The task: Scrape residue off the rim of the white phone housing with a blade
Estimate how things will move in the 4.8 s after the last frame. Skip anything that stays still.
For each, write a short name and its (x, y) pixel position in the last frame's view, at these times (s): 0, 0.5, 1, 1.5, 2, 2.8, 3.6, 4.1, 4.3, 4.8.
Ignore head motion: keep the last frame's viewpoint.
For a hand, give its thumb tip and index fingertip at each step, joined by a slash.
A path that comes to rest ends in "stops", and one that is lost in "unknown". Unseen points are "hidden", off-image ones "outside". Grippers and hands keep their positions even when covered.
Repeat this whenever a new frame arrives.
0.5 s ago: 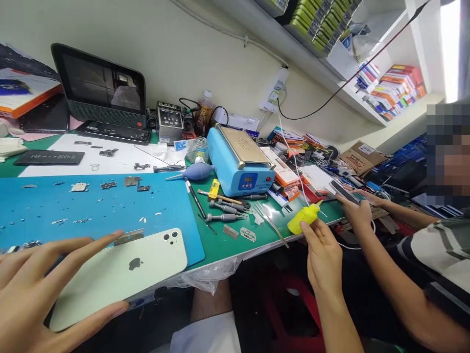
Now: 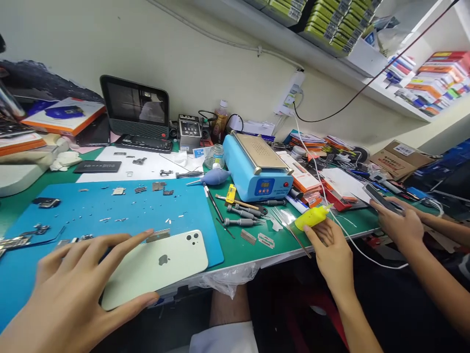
yellow squeeze bottle: (312, 217) (298, 214) (298, 214) (298, 214) (298, 214) (298, 214) (298, 214) hidden hidden hidden
small metal razor blade: hidden (158, 233) (152, 230) (153, 230) (149, 230) (144, 233) (143, 231) stops
right hand: (306, 223)/(312, 216) (305, 224)/(317, 199) (158, 224)/(157, 228) (159, 220)/(152, 226) (155, 223)/(151, 228) (149, 225)/(146, 231) stops

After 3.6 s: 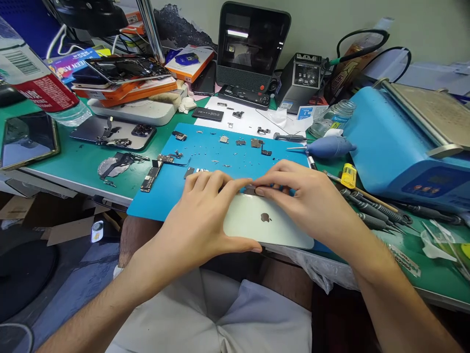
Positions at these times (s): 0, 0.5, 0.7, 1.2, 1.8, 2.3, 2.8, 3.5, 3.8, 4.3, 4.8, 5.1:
left hand: (260, 247)/(249, 182) (260, 249)/(248, 184) (259, 249)/(248, 185) (257, 248)/(249, 181) (246, 240)/(234, 183) (246, 235)/(232, 184) (245, 232)/(233, 184) (244, 233)/(233, 185) (245, 232)/(232, 184) (245, 232)/(233, 183) (246, 236)/(234, 184) (246, 232)/(233, 184)
right hand: (261, 185)/(251, 189) (261, 184)/(254, 190) (261, 183)/(256, 190) (258, 185)/(254, 192) (256, 185)/(249, 189) (249, 184)/(247, 185) (253, 183)/(248, 189) stops

